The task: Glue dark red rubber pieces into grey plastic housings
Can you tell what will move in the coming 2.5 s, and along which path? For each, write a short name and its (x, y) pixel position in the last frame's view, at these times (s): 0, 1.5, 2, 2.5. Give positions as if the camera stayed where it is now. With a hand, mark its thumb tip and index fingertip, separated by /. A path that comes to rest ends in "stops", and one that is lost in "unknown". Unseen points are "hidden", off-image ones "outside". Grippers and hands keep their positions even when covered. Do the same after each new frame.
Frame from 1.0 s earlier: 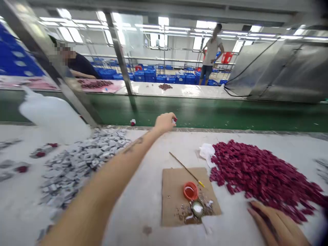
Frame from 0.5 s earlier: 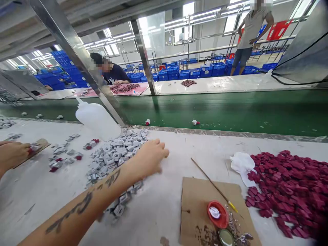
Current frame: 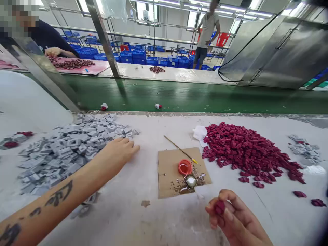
dark red rubber piece: (219, 206) (192, 182) (191, 183) outside
right hand: (221, 208)/(213, 201) (205, 187)/(192, 184) (202, 187)/(192, 183) outside

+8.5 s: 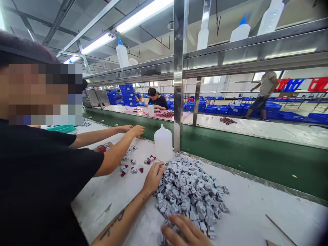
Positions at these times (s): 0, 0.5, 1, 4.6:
pile of grey plastic housings: (189, 193) (192, 203) (205, 219) (203, 226)
left hand: (165, 165)/(164, 161) (170, 188)/(167, 182) (177, 207)/(172, 198) unknown
right hand: outside/(162, 228) outside outside outside

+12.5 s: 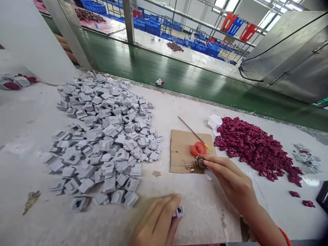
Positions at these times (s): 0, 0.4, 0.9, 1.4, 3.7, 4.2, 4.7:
grey plastic housing: (178, 211) (178, 206) (177, 210) (180, 203) (158, 80) stops
dark red rubber piece: (206, 163) (214, 170) (183, 204) (184, 199) hidden (151, 79) (151, 79)
dark red rubber piece: hidden hidden hidden hidden (207, 166) (207, 165) (215, 170)
right hand: (214, 169)/(204, 163) (218, 178)/(214, 166) (192, 214)/(187, 203) (202, 209)/(202, 184) (215, 168)/(212, 162) (212, 168)/(205, 162) (216, 176)/(214, 169)

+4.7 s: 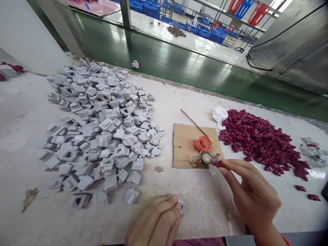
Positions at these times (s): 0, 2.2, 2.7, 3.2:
grey plastic housing: (181, 206) (182, 68) stops
dark red rubber piece: (217, 163) (180, 79) stops

